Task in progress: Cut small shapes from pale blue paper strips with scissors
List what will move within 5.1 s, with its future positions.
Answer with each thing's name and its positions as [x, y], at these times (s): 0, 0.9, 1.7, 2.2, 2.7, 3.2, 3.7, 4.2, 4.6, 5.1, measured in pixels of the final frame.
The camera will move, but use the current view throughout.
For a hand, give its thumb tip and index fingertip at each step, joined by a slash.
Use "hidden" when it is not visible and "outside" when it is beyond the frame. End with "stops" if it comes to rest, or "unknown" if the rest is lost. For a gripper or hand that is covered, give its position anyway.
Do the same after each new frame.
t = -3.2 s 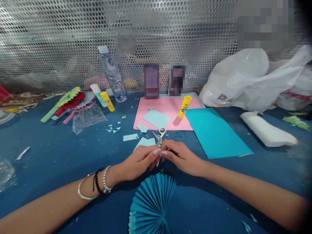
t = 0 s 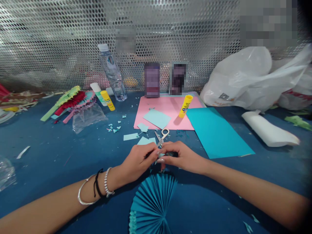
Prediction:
left hand: [159, 152]/[155, 161] [161, 146]/[155, 159] [158, 145]/[153, 162] [159, 153]/[154, 163] [159, 158]/[155, 164] [160, 153]/[155, 164] [163, 153]/[157, 163] [167, 159]/[163, 163] [166, 157]/[160, 166] [164, 152]/[166, 158]
right hand: [161, 161]/[158, 164] [163, 161]/[165, 146] [169, 154]/[167, 159] [166, 154]/[165, 156] [162, 156]/[160, 149] [163, 154]/[157, 148] [164, 154]/[164, 151] [163, 157]/[160, 154] [163, 158]/[159, 156] [172, 145]/[167, 139]

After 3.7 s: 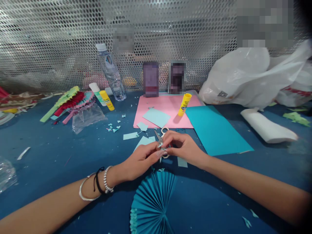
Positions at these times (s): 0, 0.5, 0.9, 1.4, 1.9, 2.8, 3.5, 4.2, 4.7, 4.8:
left hand: [162, 151]/[157, 161] [166, 157]/[163, 161] [165, 155]/[160, 164] [163, 150]/[165, 156] [162, 150]/[166, 155] [165, 155]/[170, 156] [163, 151]/[171, 158] [166, 158]/[171, 157] [164, 153]/[166, 157] [164, 153]/[167, 157]
right hand: [164, 152]/[163, 149] [163, 155]/[159, 152] [163, 156]/[159, 154] [172, 143]/[166, 137] [163, 152]/[161, 145] [165, 149]/[167, 150] [165, 150]/[163, 146] [164, 151]/[167, 151] [170, 142]/[164, 149] [169, 143]/[164, 149]

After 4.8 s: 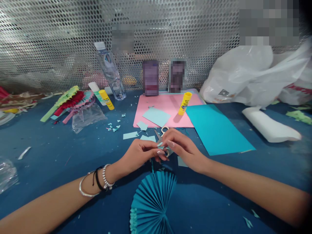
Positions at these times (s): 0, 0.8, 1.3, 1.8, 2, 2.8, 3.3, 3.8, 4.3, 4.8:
small folded pale blue paper piece: [161, 148] [160, 146] [159, 148] [163, 149] [163, 149] [159, 145] [159, 144] [158, 141] [160, 142] [161, 143]
left hand: [163, 152]/[167, 156] [163, 153]/[168, 154] [164, 153]/[167, 156] [164, 153]/[167, 155] [165, 153]/[166, 157] [159, 146]/[160, 152] [161, 148]/[162, 153] [158, 142]/[162, 137] [159, 147]/[164, 141] [161, 148]/[163, 145]
right hand: [169, 143]/[164, 148] [168, 148]/[165, 152] [169, 146]/[162, 150] [170, 142]/[163, 147] [168, 144]/[163, 148] [169, 142]/[156, 143] [169, 141]/[162, 143] [165, 141]/[160, 138] [166, 141]/[162, 141] [169, 141]/[162, 138]

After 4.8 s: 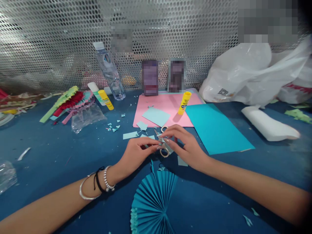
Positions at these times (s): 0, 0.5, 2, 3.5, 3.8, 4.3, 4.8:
small white-handled scissors: [162, 142] [167, 141] [167, 132] [174, 122] [170, 125] stops
small folded pale blue paper piece: [160, 142] [157, 140] [149, 131] [151, 131] [156, 135] [159, 141] [161, 142]
left hand: [161, 148]/[163, 145] [156, 140]/[157, 140] [152, 132]/[151, 132] [150, 131]/[150, 130] [156, 139]/[158, 136] [159, 142]/[161, 142] [159, 142]/[164, 142]
right hand: [168, 140]/[162, 137] [182, 143]/[172, 137] [167, 140]/[166, 137] [171, 129]/[169, 130] [168, 135]/[167, 134] [168, 132]/[166, 131] [167, 134]/[165, 132]

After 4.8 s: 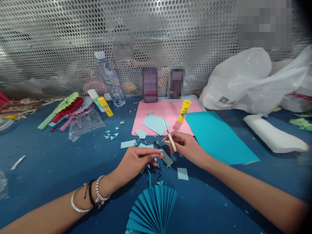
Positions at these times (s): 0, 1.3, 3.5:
small white-handled scissors: [169, 135] [170, 135] [202, 153]
small folded pale blue paper piece: [160, 153] [151, 148] [150, 144]
left hand: [158, 154]/[163, 153] [152, 147]/[156, 159] [150, 142]/[154, 147]
right hand: [167, 144]/[164, 142] [166, 143]/[165, 142] [207, 121]/[204, 127]

